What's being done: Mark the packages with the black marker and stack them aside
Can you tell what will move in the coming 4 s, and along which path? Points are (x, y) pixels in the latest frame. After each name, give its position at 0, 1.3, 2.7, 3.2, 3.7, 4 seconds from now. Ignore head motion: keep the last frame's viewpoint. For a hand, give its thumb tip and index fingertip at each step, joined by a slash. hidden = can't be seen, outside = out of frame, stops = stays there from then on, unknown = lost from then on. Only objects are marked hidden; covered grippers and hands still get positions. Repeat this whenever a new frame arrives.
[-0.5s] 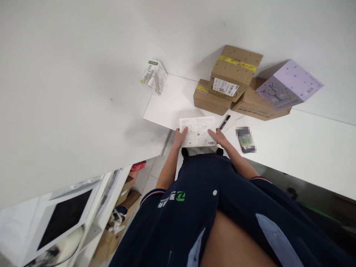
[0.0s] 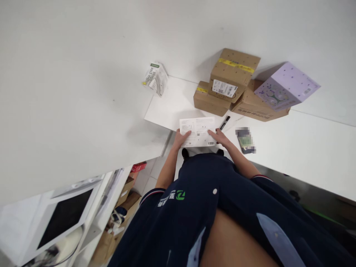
white printed box: (198, 132) (208, 133) stops
black marker: (224, 124) (233, 123) (213, 130) (213, 130) (218, 129) (246, 127)
left hand: (191, 132)/(184, 129) (199, 133)/(191, 130) (199, 126)/(193, 121) stops
right hand: (208, 131)/(213, 131) (228, 120)/(228, 124) (205, 128)/(204, 127) (205, 127)/(205, 127) (209, 125)/(209, 125) (240, 120)/(240, 117)

